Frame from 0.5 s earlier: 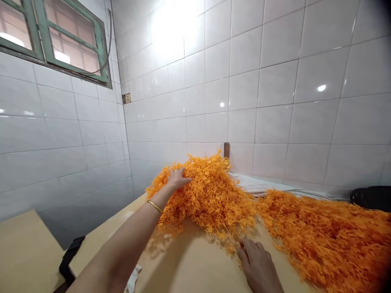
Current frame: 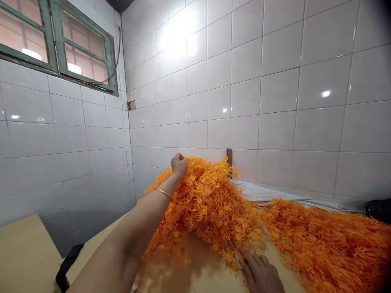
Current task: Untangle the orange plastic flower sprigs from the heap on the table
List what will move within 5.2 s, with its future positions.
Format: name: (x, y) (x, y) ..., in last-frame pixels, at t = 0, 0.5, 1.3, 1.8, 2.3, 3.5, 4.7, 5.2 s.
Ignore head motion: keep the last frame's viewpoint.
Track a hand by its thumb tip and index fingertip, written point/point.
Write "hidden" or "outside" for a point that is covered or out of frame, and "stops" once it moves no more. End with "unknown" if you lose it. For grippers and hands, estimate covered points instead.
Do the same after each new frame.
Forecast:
orange plastic flower sprig: hidden hidden (153, 170) (204, 124) (264, 275) outside outside outside
left hand: (187, 162)/(187, 163) (165, 174)/(161, 176) (161, 134)/(154, 134) (184, 64)/(189, 75) (245, 195)/(235, 200) outside outside outside
right hand: (244, 262)/(243, 265) (233, 246)/(229, 234) (184, 221)/(187, 205) (179, 223)/(183, 203) outside outside unknown

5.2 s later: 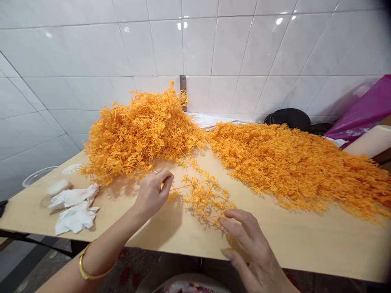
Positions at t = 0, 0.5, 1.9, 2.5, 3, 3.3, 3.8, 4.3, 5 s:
orange plastic flower sprig: (206, 199) (205, 202) (204, 208) (210, 192) (211, 198) (211, 200) (212, 197) (211, 200) (210, 200)
left hand: (172, 178)/(173, 183) (183, 197)/(186, 198) (203, 169)/(200, 168) (209, 164)/(206, 162) (209, 163)/(207, 166) (212, 161)/(211, 164) (206, 161)/(204, 164) (211, 165)/(209, 170) (210, 164)/(208, 170)
right hand: (229, 249)/(221, 224) (202, 182)/(209, 171) (209, 187)/(209, 184) (209, 157)/(208, 162) (211, 159)/(211, 164) unknown

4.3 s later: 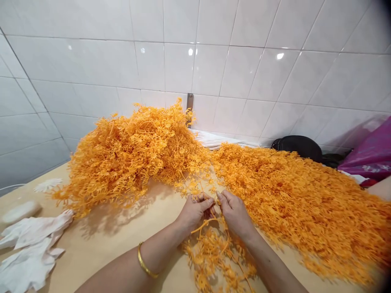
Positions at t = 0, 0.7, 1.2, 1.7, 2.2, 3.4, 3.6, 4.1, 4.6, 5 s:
orange plastic flower sprig: (216, 252) (215, 254) (215, 257) (215, 257) (213, 262) (208, 265) (204, 271) (211, 255) (200, 274) (203, 275)
left hand: (217, 200)/(214, 205) (216, 200)/(212, 206) (221, 206)/(216, 209) (211, 193)/(212, 200) (213, 196)/(212, 204) (220, 201)/(218, 210) (222, 206)/(220, 213) (225, 214)/(220, 226) (223, 217)/(221, 221) (220, 209)/(217, 217)
right hand: (217, 193)/(224, 206) (222, 190)/(226, 203) (228, 186)/(227, 181) (214, 193)/(214, 202) (227, 183)/(226, 189) (232, 183)/(233, 195) (242, 179)/(238, 181) (233, 184)/(237, 193) (215, 199)/(211, 190) (245, 181)/(246, 178)

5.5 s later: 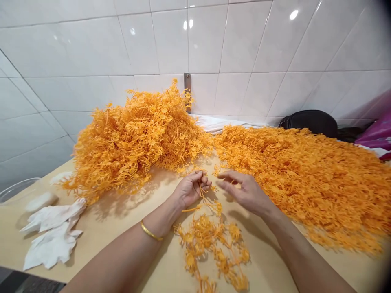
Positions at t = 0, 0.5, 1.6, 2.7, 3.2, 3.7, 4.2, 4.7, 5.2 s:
orange plastic flower sprig: (211, 240) (232, 225) (222, 220) (220, 209) (215, 209) (217, 210) (217, 211) (214, 215) (214, 210)
left hand: (203, 172)/(205, 173) (227, 197)/(221, 195) (226, 190)/(219, 195) (219, 184)/(217, 189) (219, 184)/(218, 179) (223, 187)/(219, 186) (222, 193)/(218, 190) (218, 194)/(215, 191) (220, 190)/(216, 190)
right hand: (219, 185)/(216, 181) (223, 175)/(224, 181) (221, 175)/(224, 184) (219, 181)/(218, 181) (218, 184)/(222, 174) (223, 178)/(225, 178) (221, 179)/(224, 182) (247, 159)/(250, 165) (220, 174)/(222, 178)

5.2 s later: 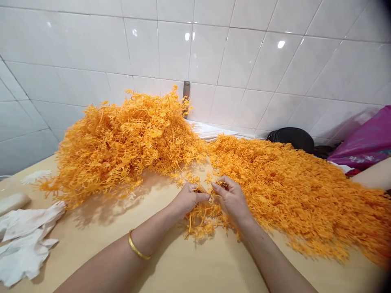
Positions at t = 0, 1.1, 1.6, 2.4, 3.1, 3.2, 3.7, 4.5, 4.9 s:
orange plastic flower sprig: (206, 218) (208, 210) (205, 203) (225, 193) (227, 190) (224, 187) (203, 185) (215, 193) (209, 201)
left hand: (213, 198)/(209, 198) (206, 186)/(203, 191) (194, 172)/(202, 183) (200, 176)/(198, 180) (203, 179)/(198, 196) (210, 171)/(213, 187) (196, 178)/(193, 176) (212, 186)/(211, 183) (208, 190)/(206, 188)
right hand: (214, 182)/(216, 186) (255, 169)/(254, 169) (216, 190)/(213, 181) (240, 171)/(241, 182) (244, 172)/(243, 180) (234, 181)/(234, 177) (218, 198)/(214, 191) (229, 178)/(225, 177) (211, 186)/(213, 189)

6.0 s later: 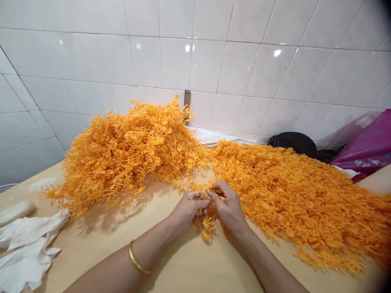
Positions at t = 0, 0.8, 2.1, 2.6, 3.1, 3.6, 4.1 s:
orange plastic flower sprig: (207, 217) (208, 211) (215, 208) (208, 211) (206, 202) (204, 208) (198, 201)
small orange plastic flower head: hidden (215, 259) (215, 259) (215, 259) (215, 259) (215, 259) (242, 217)
left hand: (213, 202)/(205, 207) (204, 192)/(201, 195) (207, 193)/(208, 190) (199, 187)/(197, 192) (199, 187)/(196, 191) (194, 187)/(192, 190) (188, 182)/(187, 185)
right hand: (210, 192)/(211, 196) (214, 197)/(212, 185) (215, 186)/(213, 191) (205, 197)/(200, 202) (211, 198)/(206, 199) (238, 196)/(240, 199) (242, 230)/(235, 223)

